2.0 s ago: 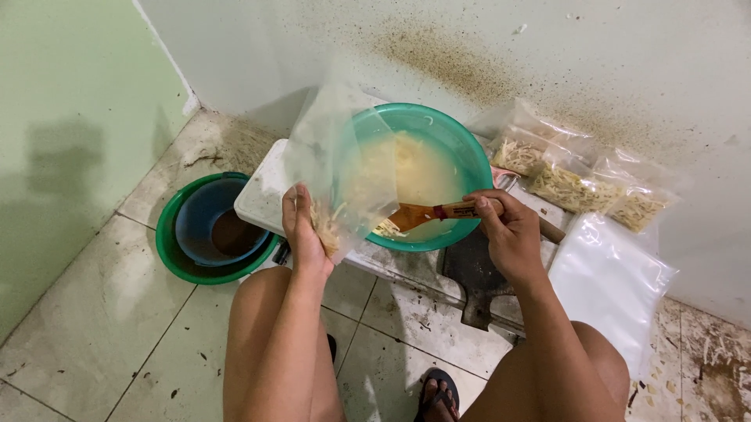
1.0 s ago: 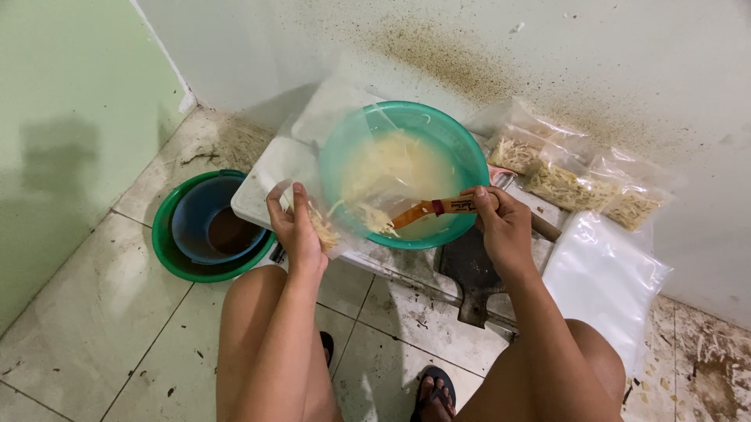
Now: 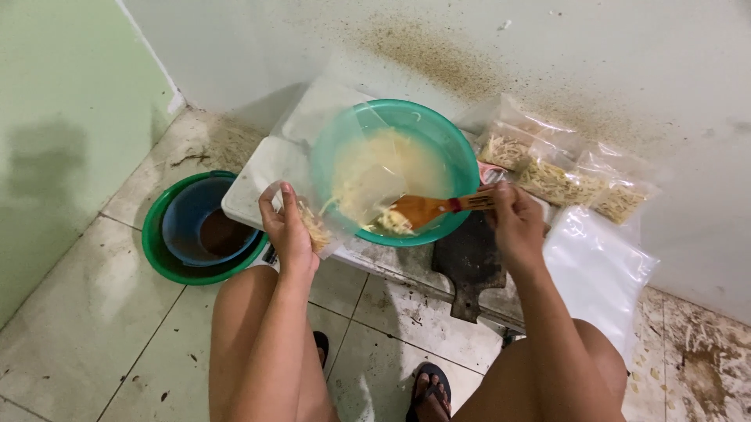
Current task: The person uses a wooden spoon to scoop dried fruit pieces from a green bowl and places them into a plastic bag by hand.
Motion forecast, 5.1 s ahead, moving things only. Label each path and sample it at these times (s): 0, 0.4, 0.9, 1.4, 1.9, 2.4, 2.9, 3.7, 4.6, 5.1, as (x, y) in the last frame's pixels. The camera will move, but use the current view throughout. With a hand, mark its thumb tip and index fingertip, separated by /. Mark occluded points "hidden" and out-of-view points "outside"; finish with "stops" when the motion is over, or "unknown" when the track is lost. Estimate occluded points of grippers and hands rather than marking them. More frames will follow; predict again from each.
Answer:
wooden spoon: (452, 205) (447, 205) (519, 166) (532, 167) (414, 211) (404, 207) (406, 208) (420, 213) stops
clear plastic bag with yellow strips: (352, 182) (361, 181) (351, 178) (361, 183) (366, 187) (364, 179) (368, 174) (378, 182) stops
left hand: (284, 183)/(281, 183) (283, 190)/(279, 178) (275, 187)/(263, 177) (293, 190)/(285, 181) (298, 195)/(290, 183) (302, 198)/(294, 186) (315, 192)/(295, 184) (322, 194)/(295, 184) (327, 197)/(292, 183) (332, 197)/(296, 183)
right hand: (504, 180)/(477, 192) (492, 179)/(472, 193) (607, 165)/(576, 173) (623, 162)/(591, 170) (465, 183)/(452, 183) (461, 196)/(444, 195) (463, 203)/(451, 201) (478, 188)/(464, 191) (490, 184)/(469, 189) (497, 178)/(471, 185)

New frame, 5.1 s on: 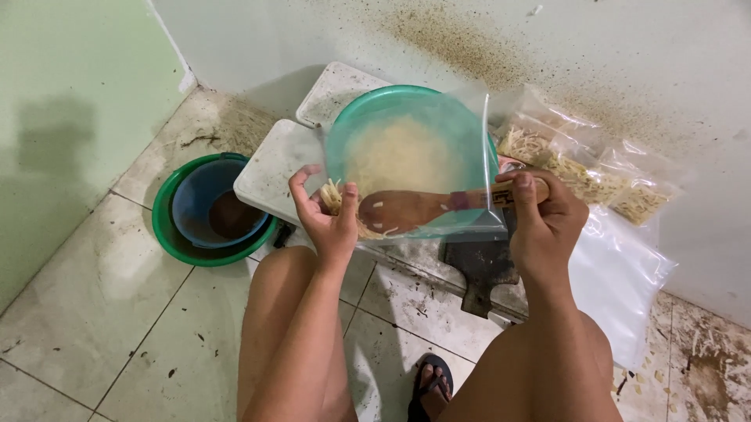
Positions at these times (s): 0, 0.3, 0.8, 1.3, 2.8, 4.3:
wooden spoon: (452, 202) (472, 201) (455, 208) (469, 191) (528, 165) (506, 181)
clear plastic bag with yellow strips: (406, 172) (405, 172) (405, 173) (414, 152) (421, 66) (429, 92)
left hand: (354, 184)/(317, 168) (349, 185)/(319, 170) (349, 184)/(321, 167) (350, 193)/(341, 167) (369, 78)/(342, 25) (388, 99)/(366, 52)
right hand: (531, 172)/(501, 177) (547, 173)/(531, 177) (529, 179)/(501, 186) (550, 168)/(522, 173) (607, 159)/(585, 179) (575, 157)/(550, 185)

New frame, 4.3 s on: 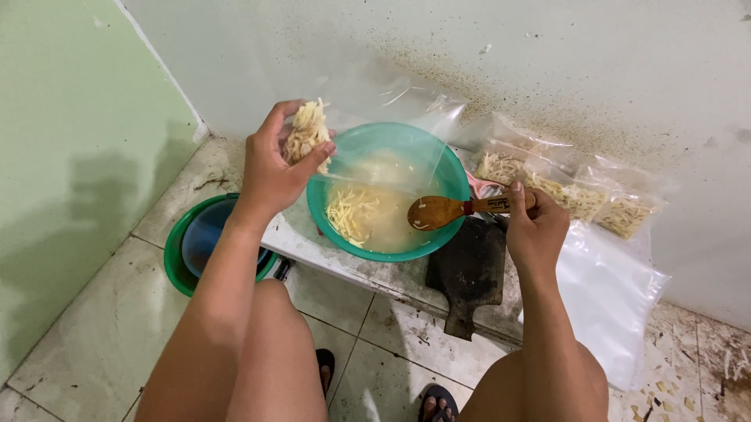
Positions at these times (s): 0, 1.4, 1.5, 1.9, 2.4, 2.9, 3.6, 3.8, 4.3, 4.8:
wooden spoon: (467, 207) (423, 150) (414, 150) (407, 179) (414, 205) (444, 209) (443, 202) (435, 204) (432, 205) (428, 213)
clear plastic bag with yellow strips: (370, 135) (285, 131) (286, 135) (287, 136) (302, 137) stops
left hand: (333, 143)/(312, 106) (267, 179)/(275, 174) (265, 174)/(271, 167) (273, 179)/(271, 173) (283, 180)/(278, 175) stops
right hand: (527, 183)/(508, 210) (447, 149)/(433, 144) (437, 147)/(423, 142) (425, 165)/(417, 173) (429, 185)/(428, 199) (462, 194)/(454, 200) (467, 194)/(452, 197) (455, 196)/(444, 199) (454, 181)/(442, 196) (449, 192)/(450, 210)

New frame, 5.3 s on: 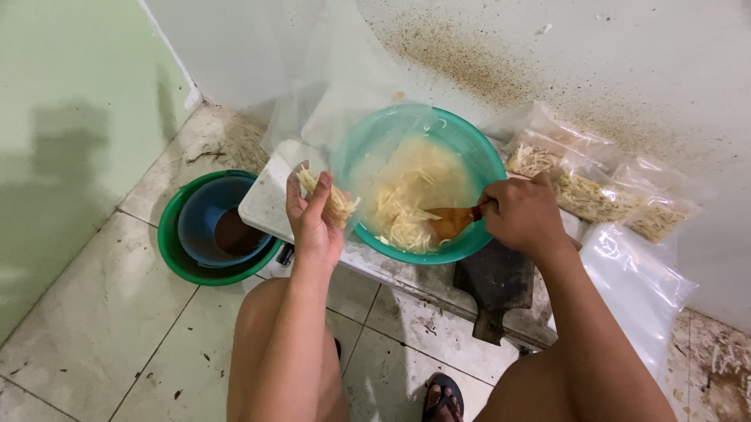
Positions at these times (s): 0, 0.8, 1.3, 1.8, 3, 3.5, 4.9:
wooden spoon: (472, 215) (467, 206) (450, 216) (448, 208) (443, 210) (460, 207) (468, 204)
right hand: (500, 203)/(487, 210) (492, 189)/(478, 197) (469, 208)/(461, 208) (468, 196)/(458, 202) (464, 205)/(452, 208) (485, 199)/(474, 199) (493, 204)/(477, 204)

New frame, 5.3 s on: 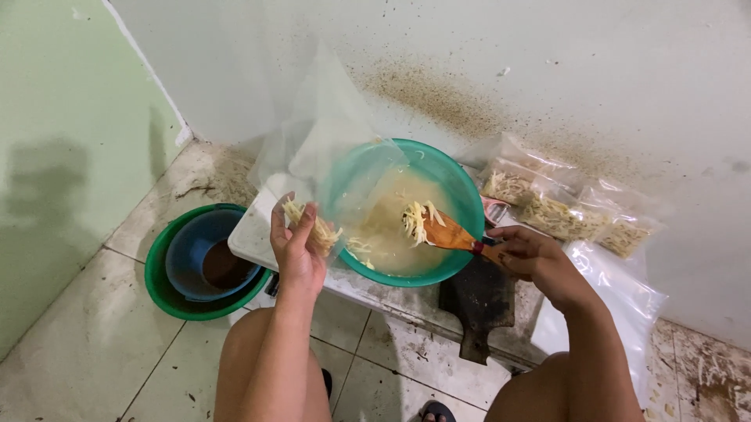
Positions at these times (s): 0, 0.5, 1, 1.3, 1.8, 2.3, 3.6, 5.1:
wooden spoon: (474, 245) (494, 221) (516, 212) (529, 223) (518, 224) (521, 221) (542, 212) (402, 257)
clear plastic bag with yellow strips: (326, 162) (347, 179) (354, 209) (369, 239) (367, 229) (370, 224) (374, 229) (375, 232)
left hand: (309, 206)/(289, 195) (317, 212)/(299, 200) (328, 240)/(295, 220) (338, 293)/(310, 264) (337, 265)/(311, 244) (331, 256)/(299, 234) (337, 261)/(307, 233) (334, 254)/(316, 241)
right hand: (510, 259)/(490, 238) (535, 233)/(537, 216) (573, 211)/(561, 212) (585, 209)/(573, 216) (572, 211)/(559, 217) (576, 212)/(562, 215) (603, 207)/(588, 211) (426, 235)/(430, 232)

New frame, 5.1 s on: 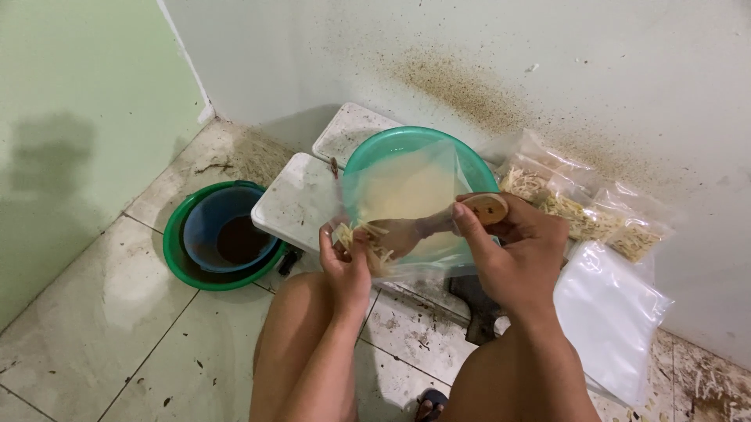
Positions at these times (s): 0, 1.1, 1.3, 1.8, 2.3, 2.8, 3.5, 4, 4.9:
wooden spoon: (434, 224) (527, 208) (509, 210) (442, 224) (444, 229) (468, 234) (470, 234) (469, 214) (478, 219)
clear plastic bag with yellow strips: (397, 211) (406, 208) (401, 207) (403, 208) (405, 214) (403, 207) (408, 208) (420, 211) (423, 209)
left hand: (357, 227)/(339, 216) (372, 235)/(349, 219) (371, 234)/(349, 221) (377, 234)/(345, 218) (382, 237)/(356, 214) (358, 229)/(338, 216) (360, 232)/(356, 219) (364, 227)/(355, 207) (368, 224)/(342, 210)
right hand: (459, 204)/(461, 203) (602, 194)/(591, 195) (580, 193)/(570, 196) (482, 194)/(486, 205) (483, 209)/(485, 212) (508, 234)/(512, 225) (514, 233)/(522, 218) (525, 194)/(519, 214) (533, 204)/(542, 198)

